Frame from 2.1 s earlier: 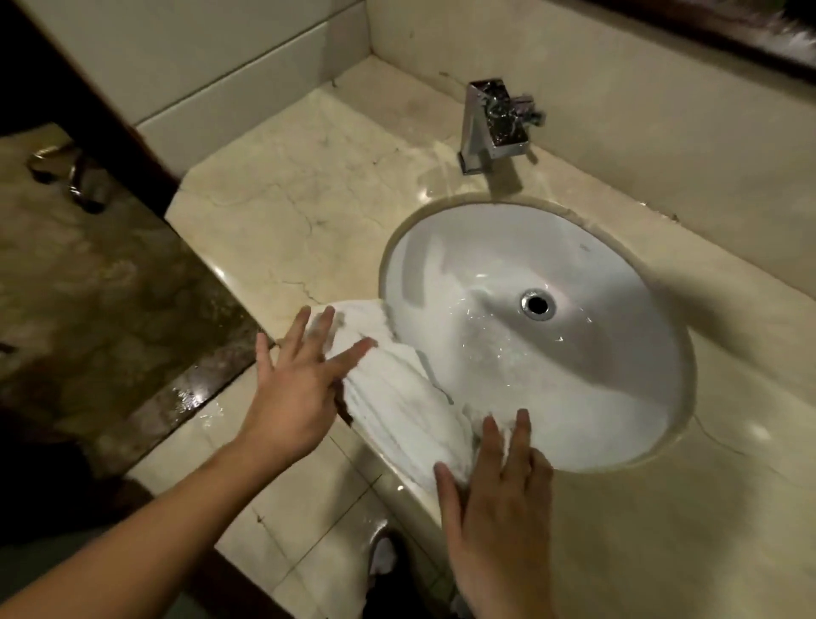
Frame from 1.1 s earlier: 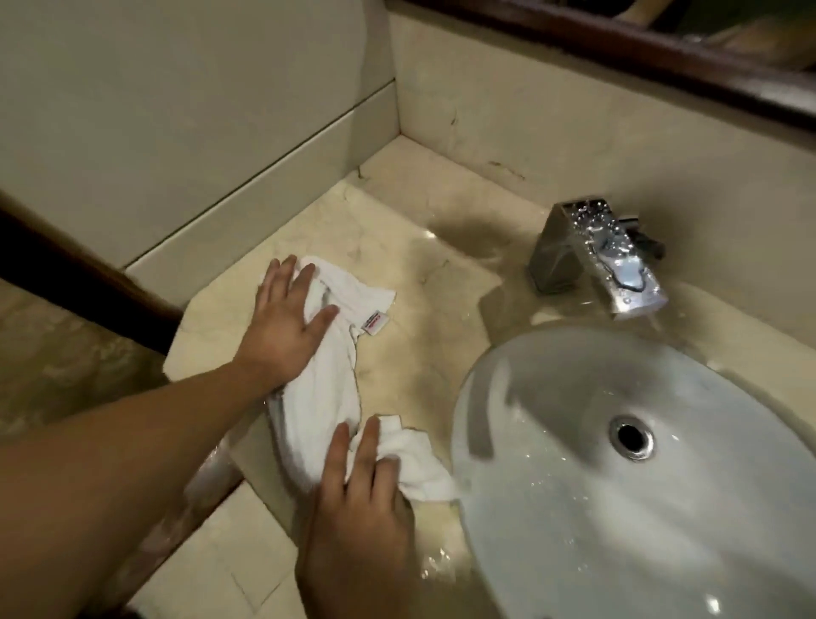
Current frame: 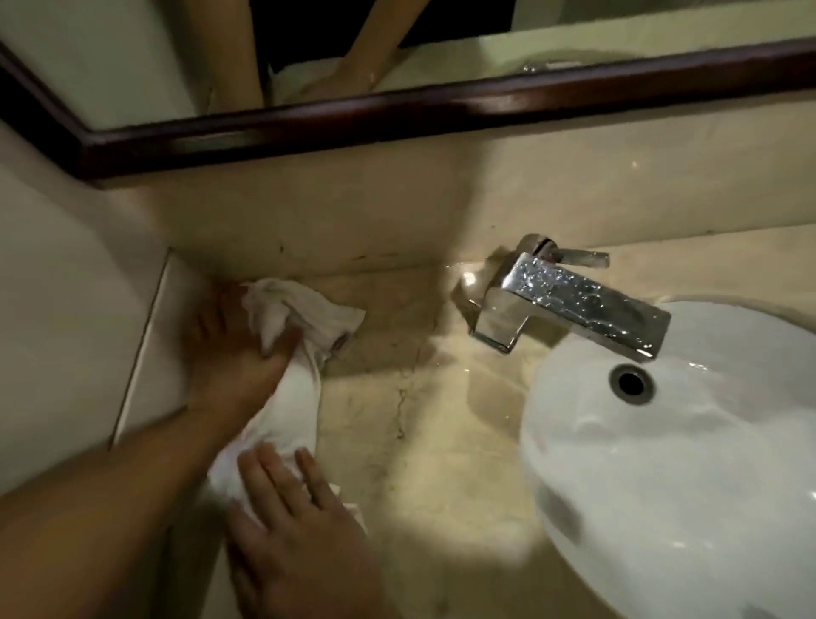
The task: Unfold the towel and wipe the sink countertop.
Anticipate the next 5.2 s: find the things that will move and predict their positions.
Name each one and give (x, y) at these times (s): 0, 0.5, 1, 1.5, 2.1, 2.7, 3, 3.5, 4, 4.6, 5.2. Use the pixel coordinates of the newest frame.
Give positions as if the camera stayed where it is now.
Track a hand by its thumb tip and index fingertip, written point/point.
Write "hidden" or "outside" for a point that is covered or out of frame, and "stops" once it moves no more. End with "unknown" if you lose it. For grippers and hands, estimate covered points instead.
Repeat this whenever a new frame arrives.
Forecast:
white towel: (283, 402) (302, 398) (392, 436) (481, 512) (387, 529) outside outside (486, 604) outside outside (743, 256)
left hand: (299, 331)/(242, 305) (325, 333)/(299, 277) (428, 383)/(430, 333) (496, 445)/(495, 395) (429, 477)/(447, 440) (561, 541)/(534, 495) (543, 542)/(488, 487) outside/(452, 470) outside/(767, 415) outside (692, 271)/(683, 238)
right hand: (236, 549)/(237, 502) (232, 551)/(233, 496) (324, 565)/(330, 511) (473, 618)/(482, 576) outside/(289, 615) outside outside outside outside outside (805, 275)/(786, 239)

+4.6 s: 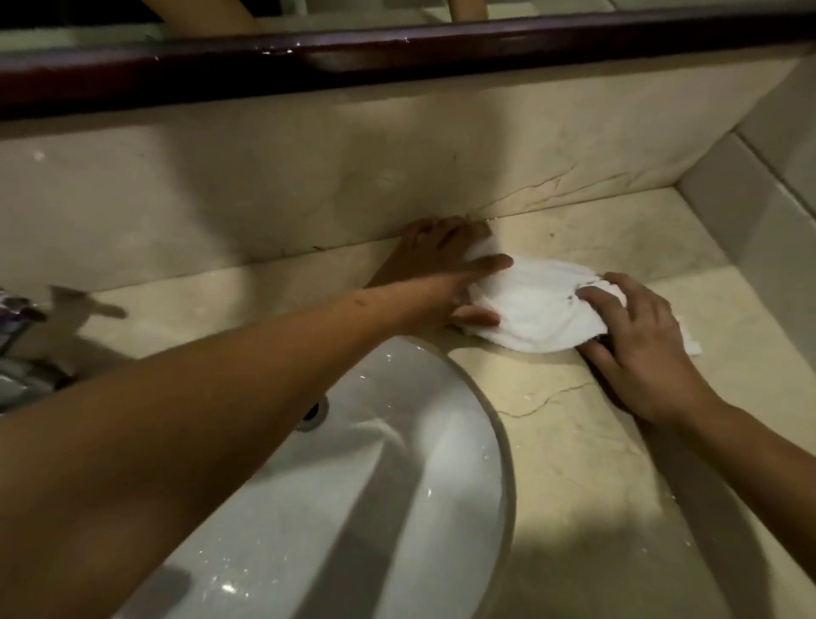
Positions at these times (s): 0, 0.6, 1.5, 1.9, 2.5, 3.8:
white towel: (542, 304) (337, 269) (226, 309) (251, 265) (315, 306) (545, 410)
left hand: (497, 315)/(505, 256) (284, 289)/(277, 255) (165, 336)/(165, 303) (192, 286)/(180, 253) (248, 303)/(254, 272) (502, 360)/(523, 329)
right hand: (583, 336)/(584, 294) (391, 283)/(380, 247) (283, 296)/(286, 279) (318, 270)/(309, 242) (396, 313)/(379, 293) (596, 486)/(572, 457)

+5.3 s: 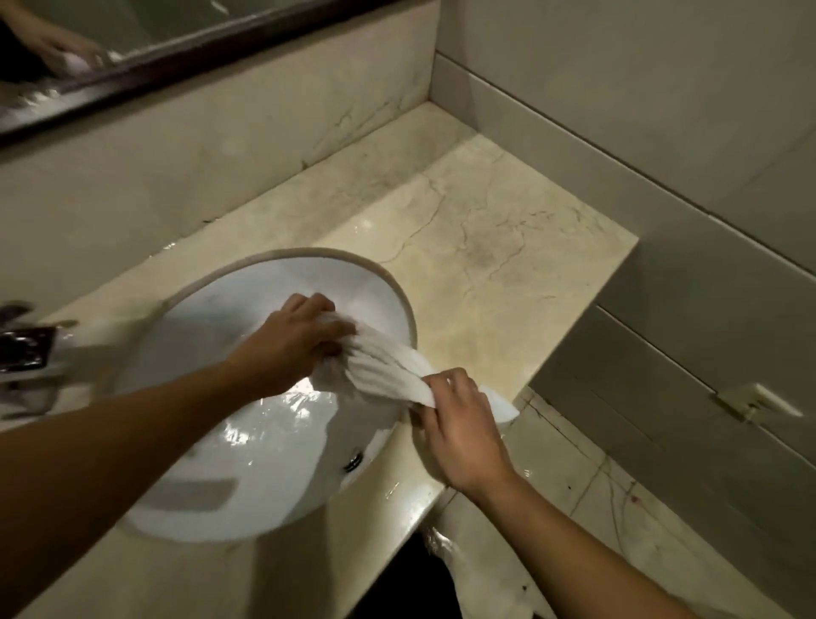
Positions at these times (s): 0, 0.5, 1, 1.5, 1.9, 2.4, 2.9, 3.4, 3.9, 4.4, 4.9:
white towel: (385, 368) (233, 518) outside outside outside outside outside outside (82, 584) outside outside
left hand: (342, 345)/(355, 329) (133, 538)/(156, 494) outside outside outside outside outside outside/(8, 542) (69, 462)/(82, 457) outside (68, 554)/(73, 547)
right hand: (425, 404)/(420, 391) (310, 525)/(296, 490) outside outside outside outside outside outside outside outside outside

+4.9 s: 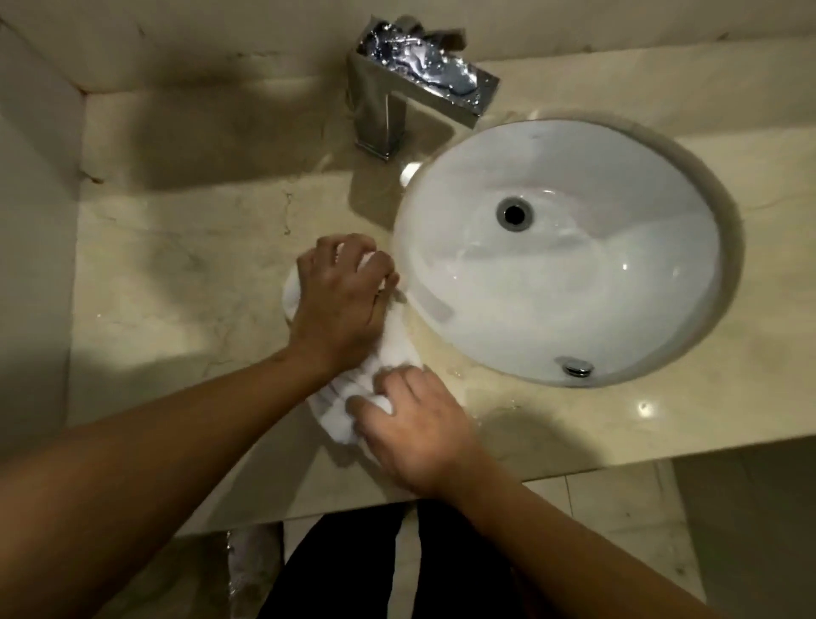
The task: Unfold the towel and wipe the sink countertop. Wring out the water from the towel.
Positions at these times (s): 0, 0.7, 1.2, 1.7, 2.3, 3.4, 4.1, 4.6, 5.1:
white towel: (367, 370) (363, 369) (400, 398) hidden hidden hidden hidden hidden hidden
left hand: (386, 280)/(383, 277) (311, 291)/(312, 271) (328, 324)/(324, 278) (599, 287)/(528, 55) unknown
right hand: (365, 417)/(363, 403) (398, 417)/(419, 344) (445, 436)/(490, 453) unknown

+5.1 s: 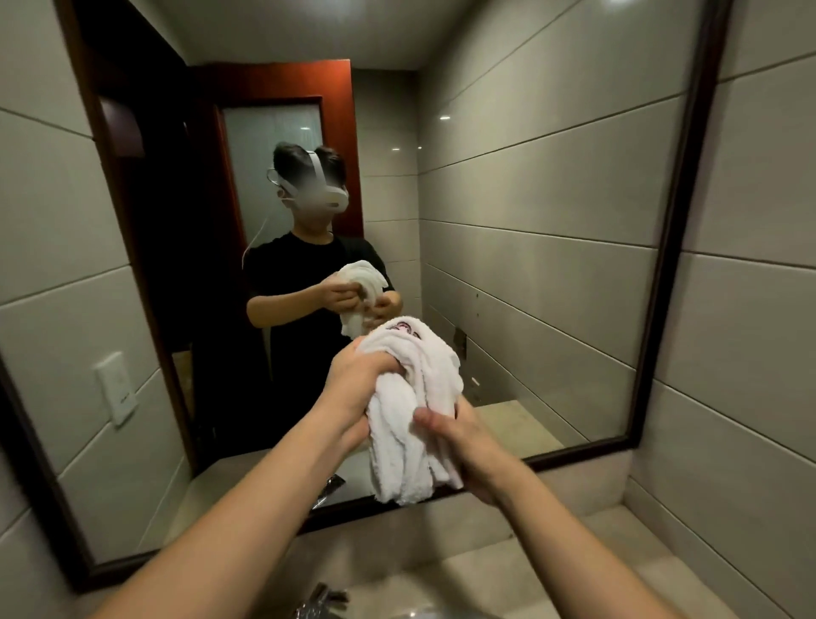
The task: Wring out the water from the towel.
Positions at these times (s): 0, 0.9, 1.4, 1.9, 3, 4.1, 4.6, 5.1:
white towel: (411, 402) (401, 437) (405, 436) (392, 479) (405, 527) (398, 532) (396, 562) (388, 556)
left hand: (402, 374)/(408, 344) (397, 408)/(402, 395) (398, 382)/(423, 361) (400, 419)/(393, 424) (392, 467)/(402, 451) (389, 469)/(385, 486) (376, 510)/(410, 462) (377, 491)/(372, 502)
right hand: (398, 416)/(403, 379) (390, 477)/(396, 421) (393, 434)/(372, 457) (373, 518)/(366, 477) (410, 528)/(380, 572) (369, 589)/(404, 505) (382, 605)/(359, 593) outside/(385, 511)

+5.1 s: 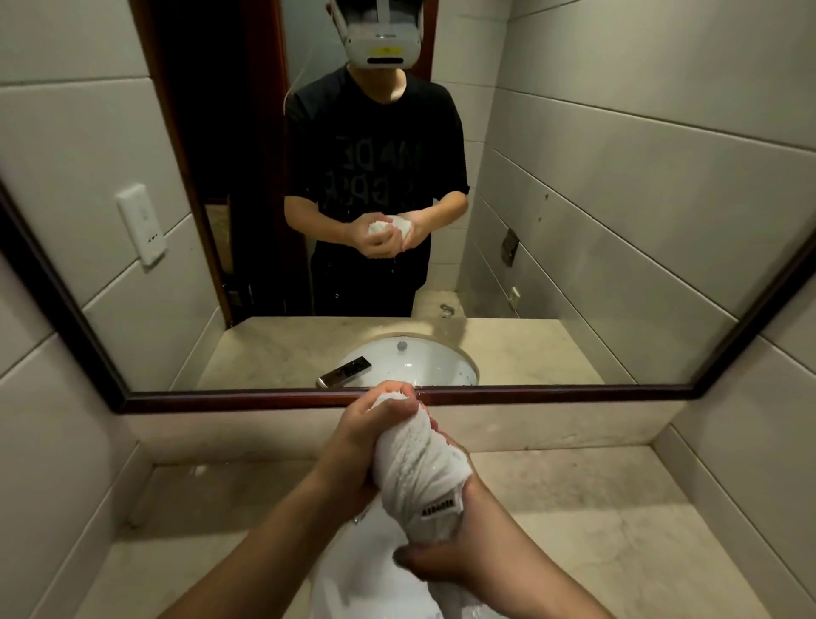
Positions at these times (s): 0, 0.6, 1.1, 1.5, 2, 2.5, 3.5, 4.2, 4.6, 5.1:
white towel: (423, 479) (414, 493) (429, 504) (429, 502) (433, 477) (430, 506) (433, 540) (447, 537) (445, 550) (449, 550)
left hand: (422, 408)/(413, 416) (415, 430)/(413, 442) (425, 418)/(452, 393) (419, 420)/(413, 421) (419, 407)/(433, 398) (427, 454)/(434, 455) (437, 488)/(437, 488) (450, 467)/(462, 453) (441, 492)/(454, 490) (443, 498)/(454, 494)
right hand: (382, 570)/(422, 423) (391, 562)/(406, 489) (420, 549)/(374, 540) (424, 602)/(419, 483) (414, 578)/(457, 405) (418, 558)/(430, 522) (431, 597)/(435, 566) (438, 590)/(432, 568) (438, 592)/(433, 582) (440, 591)/(432, 581)

